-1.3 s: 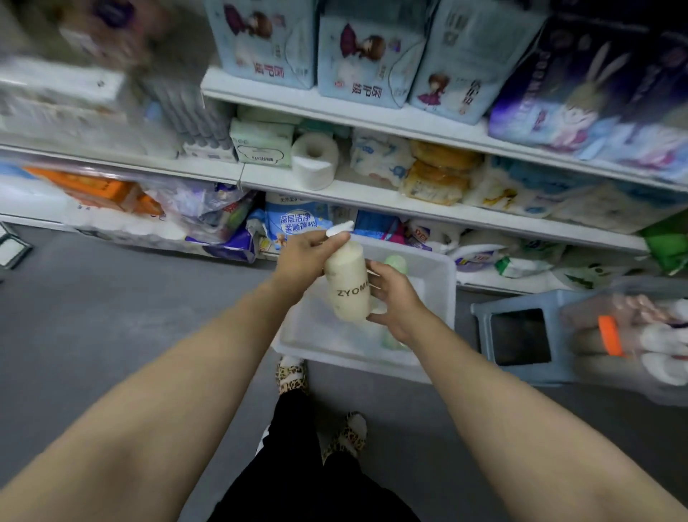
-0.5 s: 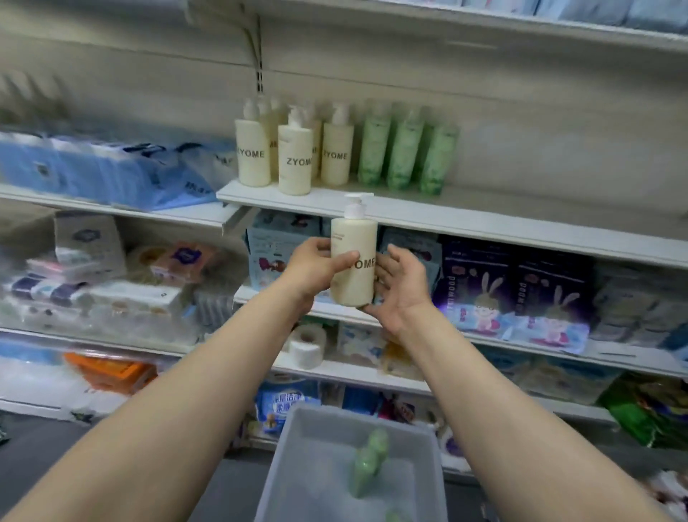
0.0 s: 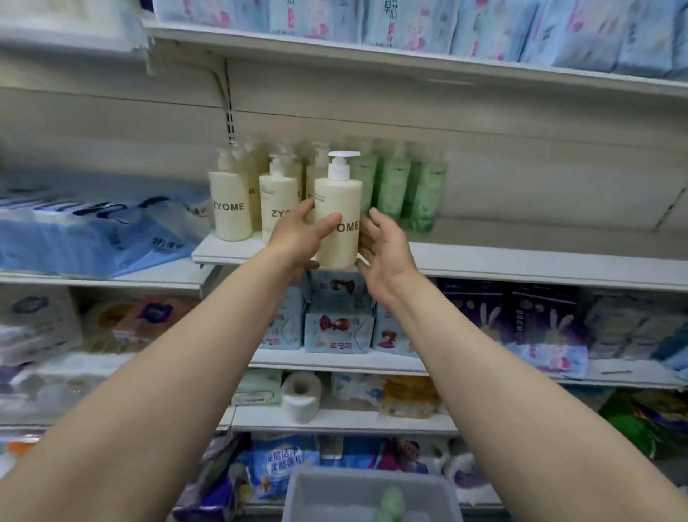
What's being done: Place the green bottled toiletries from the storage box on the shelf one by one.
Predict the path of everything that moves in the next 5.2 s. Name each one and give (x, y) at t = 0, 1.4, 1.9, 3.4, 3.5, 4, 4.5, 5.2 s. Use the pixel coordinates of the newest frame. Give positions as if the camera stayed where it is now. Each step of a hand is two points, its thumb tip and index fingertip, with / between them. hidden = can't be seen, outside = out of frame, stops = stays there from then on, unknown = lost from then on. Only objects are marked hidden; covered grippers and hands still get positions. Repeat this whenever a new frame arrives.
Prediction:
cream ZYOME pump bottle: (338, 219) (290, 219) stops
green toiletry bottle: outside outside outside outside outside outside (479, 479) (517, 291)
left hand: (339, 210)/(324, 198) (359, 259)/(352, 264) (434, 362)/(418, 359) outside outside outside (467, 413)/(460, 417) (520, 294)/(500, 256)
right hand: (369, 212)/(346, 214) (400, 255)/(383, 261) (462, 360)/(458, 369) outside outside outside (500, 464)/(478, 467) (554, 285)/(508, 286)

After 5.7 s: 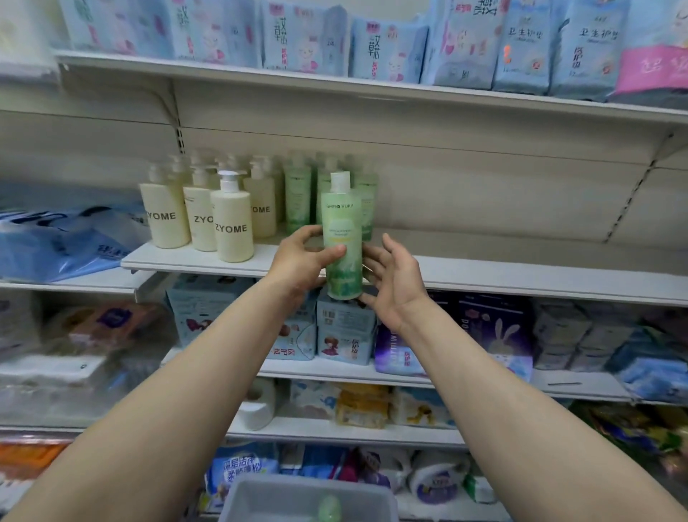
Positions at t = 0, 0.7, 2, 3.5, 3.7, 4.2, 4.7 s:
green toiletry bottle: (343, 241) (302, 218) (290, 211) stops
green toiletry bottle: (330, 509) (330, 509) (330, 509) (329, 512) (330, 514) (328, 511) (350, 486)
left hand: (346, 247)/(331, 230) (300, 223)/(290, 208) (318, 254)/(313, 259) (338, 502)/(329, 489) (340, 510)/(331, 494) (335, 502)/(329, 490) (350, 454)/(343, 451)
right hand: (380, 238)/(351, 243) (325, 217)/(307, 221) (352, 252)/(349, 257) (380, 511)/outside (380, 514)/outside (379, 515)/(382, 521) (384, 487)/(383, 493)

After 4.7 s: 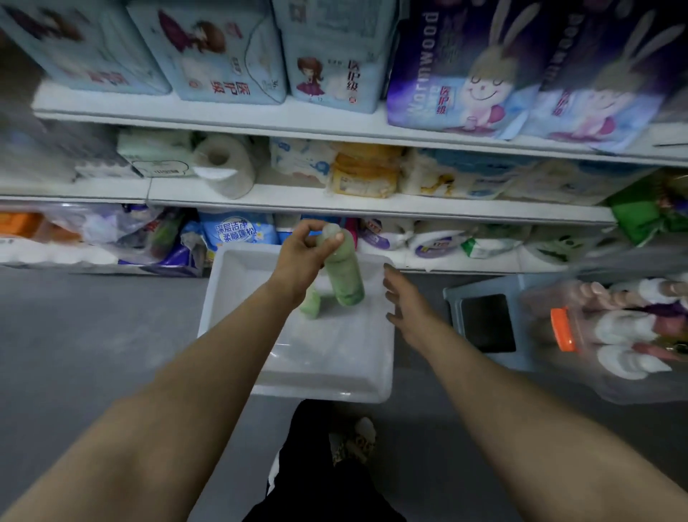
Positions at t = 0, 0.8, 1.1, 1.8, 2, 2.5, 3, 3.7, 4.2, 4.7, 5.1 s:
green toiletry bottle: (343, 267) (421, 76) hidden hidden outside outside outside stops
left hand: (342, 238)/(332, 235) (439, 41)/outside unknown
right hand: (383, 269)/(382, 270) (531, 35)/(420, 54) unknown

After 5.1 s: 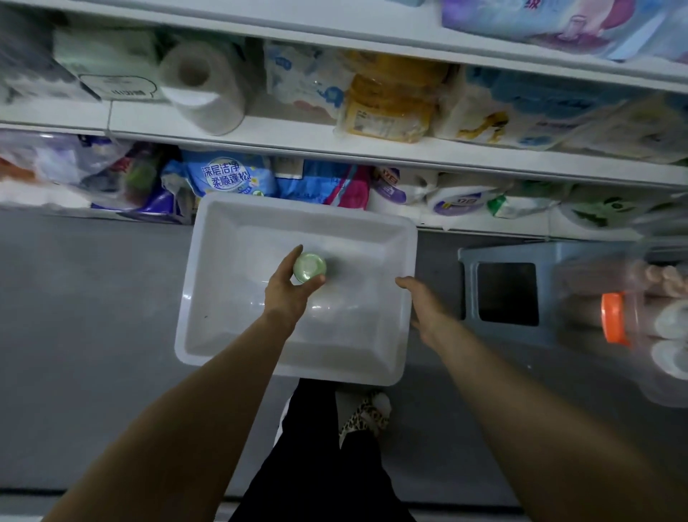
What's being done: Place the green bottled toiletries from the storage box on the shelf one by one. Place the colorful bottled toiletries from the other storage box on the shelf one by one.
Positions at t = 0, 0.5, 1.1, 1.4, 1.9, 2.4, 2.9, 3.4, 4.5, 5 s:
green toiletry bottle: (311, 269) (331, 286) (454, 268) outside hidden hidden hidden hidden hidden hidden
left hand: (325, 279)/(304, 250) (331, 272)/(327, 260) (501, 206)/(472, 209) unknown
right hand: (396, 282)/(390, 285) (401, 292)/(396, 294) (515, 277)/(478, 269) outside unknown

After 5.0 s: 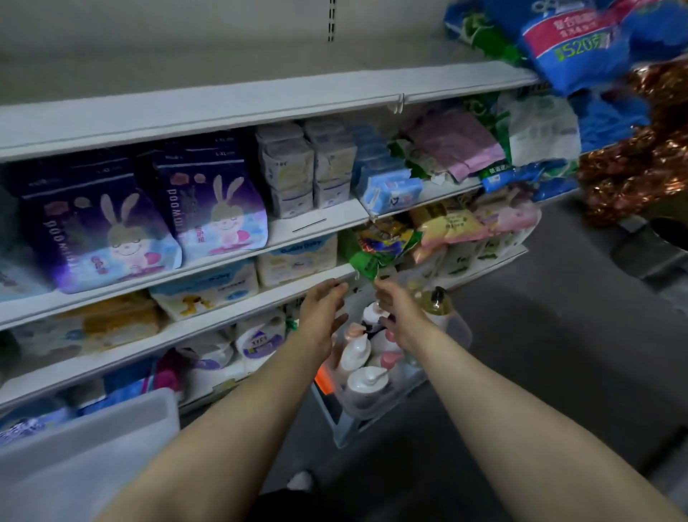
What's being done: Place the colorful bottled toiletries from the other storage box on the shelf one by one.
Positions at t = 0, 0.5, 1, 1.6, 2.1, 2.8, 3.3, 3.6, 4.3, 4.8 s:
white and gold Olay pump bottle: (365, 385) (365, 385) (365, 385) (375, 377) (382, 360) (377, 255) (388, 161) (358, 126) (120, 3) outside
left hand: (347, 287)/(340, 284) (354, 316)/(347, 313) (382, 380)/(366, 369) (385, 378)/(370, 365) (381, 343)/(374, 333) (376, 159)/(349, 172) (410, 150)/(335, 116) (420, 141)/(294, 103) outside/(129, 2) (43, 34)/outside
right hand: (373, 283)/(371, 287) (384, 312)/(384, 317) (400, 358)/(396, 361) (402, 354)/(396, 362) (397, 345)/(388, 351) (397, 246)/(365, 264) (411, 153)/(354, 182) (430, 116)/(348, 146) (209, 17)/(159, 39) outside/(74, 7)

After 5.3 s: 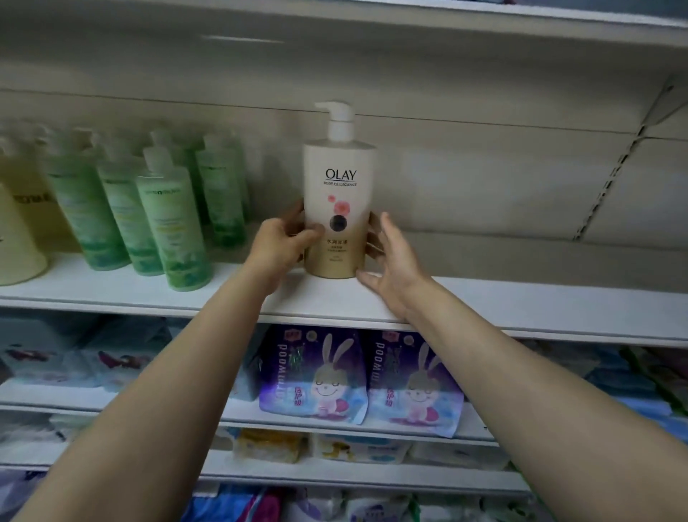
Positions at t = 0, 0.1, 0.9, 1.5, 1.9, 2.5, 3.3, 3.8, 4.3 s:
white and gold Olay pump bottle: (338, 208) (333, 204) (289, 178) (282, 172) (288, 177) (288, 177) hidden hidden hidden
left hand: (322, 230)/(321, 215) (312, 227)/(309, 215) (283, 202)/(266, 183) (291, 198)/(268, 195) (365, 234)/(346, 237) (616, 506)/(576, 489) outside outside outside
right hand: (376, 216)/(357, 221) (364, 220)/(348, 221) (313, 190)/(305, 195) (322, 194)/(323, 199) (401, 226)/(393, 230) (656, 459)/(621, 453) outside outside outside

